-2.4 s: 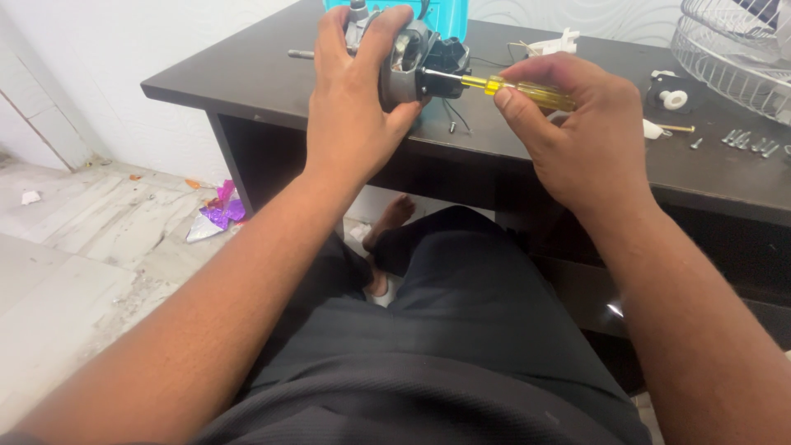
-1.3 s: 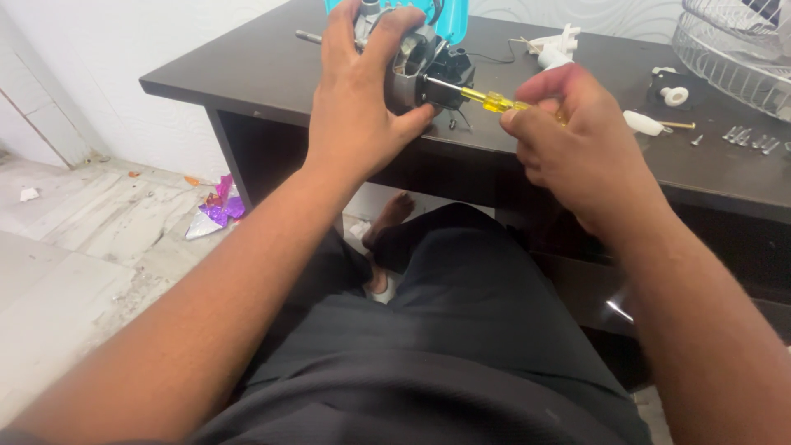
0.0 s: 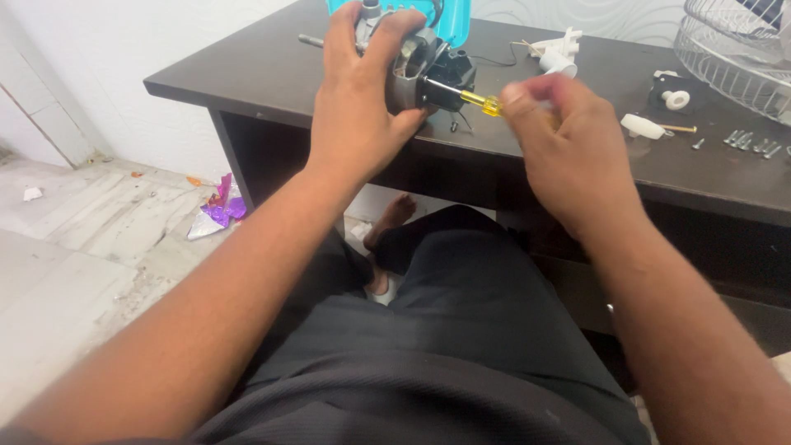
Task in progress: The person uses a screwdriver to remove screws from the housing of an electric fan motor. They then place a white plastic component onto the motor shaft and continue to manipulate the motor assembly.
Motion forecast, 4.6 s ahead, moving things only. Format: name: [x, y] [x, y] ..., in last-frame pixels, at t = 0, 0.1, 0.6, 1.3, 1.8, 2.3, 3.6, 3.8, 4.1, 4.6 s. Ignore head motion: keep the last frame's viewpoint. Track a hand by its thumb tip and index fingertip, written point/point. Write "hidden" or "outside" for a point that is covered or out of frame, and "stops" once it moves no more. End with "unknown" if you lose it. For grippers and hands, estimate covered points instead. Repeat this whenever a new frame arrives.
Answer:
right hand: [509, 91]/[517, 104] [505, 123]/[534, 100] [521, 95]/[518, 119] [521, 76]/[504, 105] [526, 91]/[510, 116] [521, 82]/[505, 121] [525, 99]/[520, 111] [518, 104]/[521, 116] [516, 105]/[515, 117] [519, 103]/[518, 123]

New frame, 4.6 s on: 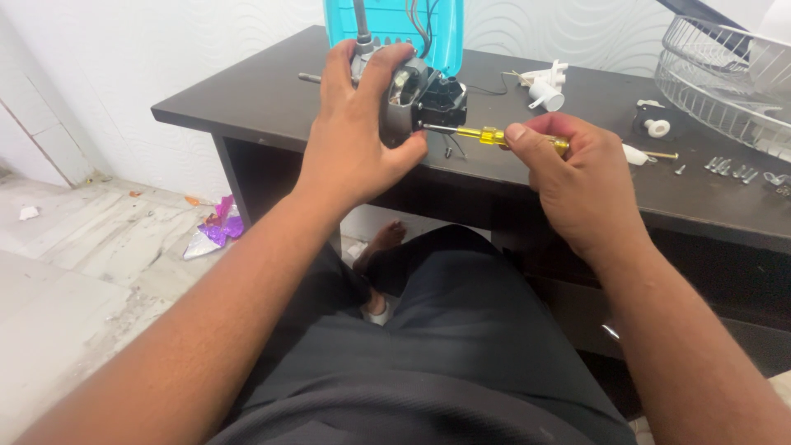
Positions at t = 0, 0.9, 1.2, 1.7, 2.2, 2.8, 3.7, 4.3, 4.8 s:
right hand: [513, 130]/[513, 148] [510, 131]/[504, 159] [501, 147]/[523, 133] [513, 126]/[508, 156] [523, 122]/[522, 146] [508, 138]/[518, 125] [519, 139]/[526, 147] [513, 143]/[532, 126] [511, 139]/[514, 138]

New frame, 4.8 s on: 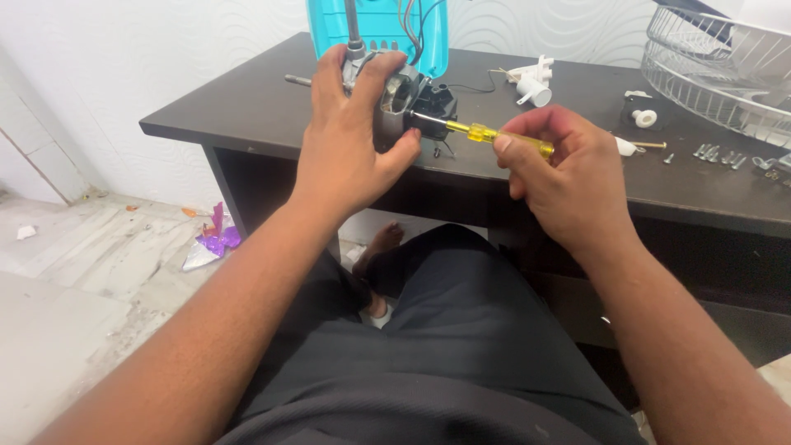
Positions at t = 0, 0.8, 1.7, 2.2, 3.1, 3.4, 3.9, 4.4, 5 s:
yellow-handled screwdriver: [482, 133] [479, 131] [479, 127] [479, 129] [477, 134] [478, 136] [477, 136] [482, 131] [510, 98]
left hand: [413, 138]/[398, 57] [410, 136]/[395, 59] [410, 136]/[395, 58] [409, 139]/[393, 59] [412, 137]/[395, 57] [412, 136]/[394, 57] [410, 137]/[392, 57] [411, 131]/[389, 50] [409, 131]/[382, 45]
right hand: [501, 143]/[504, 141] [506, 108]/[501, 140] [518, 112]/[504, 145] [508, 124]/[510, 136] [501, 126]/[503, 154] [493, 135]/[496, 134] [496, 137]/[497, 143] [505, 133]/[506, 144] [518, 106]/[537, 104]

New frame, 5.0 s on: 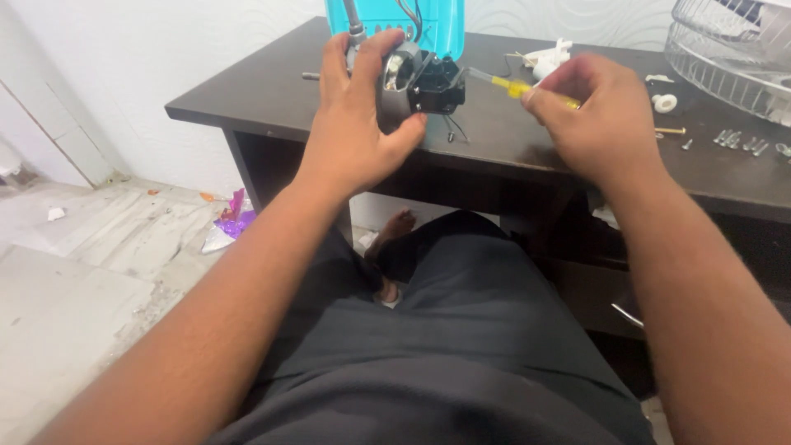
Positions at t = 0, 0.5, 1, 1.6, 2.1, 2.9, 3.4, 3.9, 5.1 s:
yellow-handled screwdriver: [520, 90] [508, 119] stops
right hand: [529, 99]/[549, 98] [457, 116]/[465, 97] [431, 118]/[442, 103] [427, 109]/[441, 92] [424, 113]/[435, 97] [531, 81]/[540, 82] outside [722, 160]/[736, 159] [626, 118]/[642, 121]

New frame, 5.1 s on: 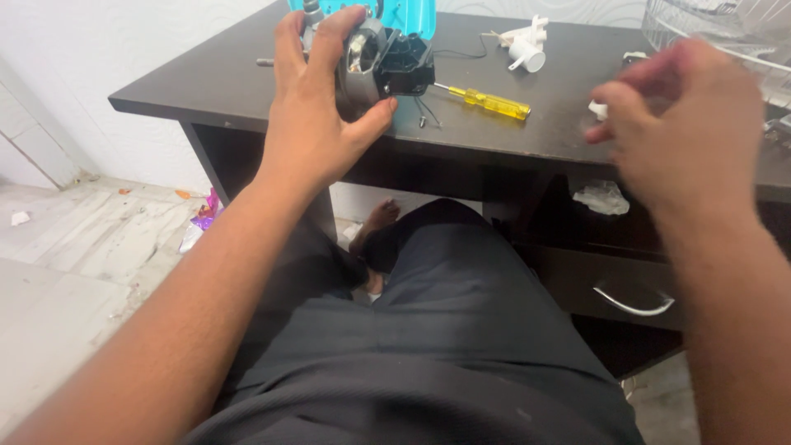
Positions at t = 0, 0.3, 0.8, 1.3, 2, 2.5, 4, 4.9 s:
yellow-handled screwdriver: [482, 100] [482, 100] [482, 100] [482, 100] [482, 100] [482, 100] [449, 104] [449, 92]
small silver screw: hidden hidden [440, 107] [416, 94] [377, 72] hidden [379, 79] [380, 80]
right hand: [607, 93]/[623, 96] [470, 91]/[473, 92] [444, 111]/[453, 99] [402, 75]/[405, 67] [394, 77]/[399, 61] [375, 94]/[381, 85] [460, 109]/[469, 93] [463, 98]/[475, 86]

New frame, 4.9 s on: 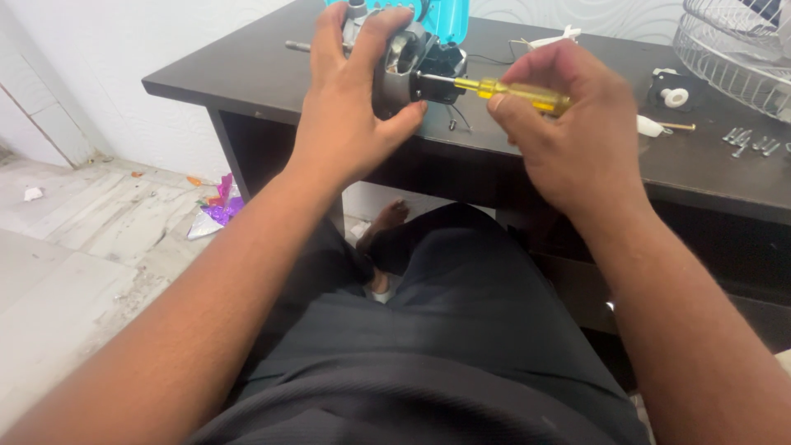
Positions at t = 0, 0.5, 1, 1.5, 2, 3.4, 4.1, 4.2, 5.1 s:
yellow-handled screwdriver: [493, 89] [488, 106] [500, 110] [499, 109] [498, 112] [491, 109] [518, 98] [533, 84] hidden
metal fan motor assembly: [400, 61] [404, 66] [412, 73] [411, 70] [410, 69] [407, 69] stops
small silver screw: [419, 74] [421, 83] [427, 93] [424, 91] [425, 90] [422, 83] [424, 84] [425, 83] hidden
left hand: [415, 112]/[399, 18] [445, 126]/[410, 27] [449, 127]/[420, 33] [448, 125]/[419, 31] [447, 127]/[418, 29] [449, 125]/[409, 23] [449, 125]/[409, 21] [449, 123]/[408, 20] [433, 117]/[410, 17]
right hand: [497, 98]/[510, 87] [501, 94]/[513, 103] [514, 89]/[504, 123] [504, 113]/[514, 115] [499, 125]/[519, 108] [503, 90]/[485, 130] [538, 82]/[540, 92] [562, 74]/[565, 85] [423, 85]/[435, 62]

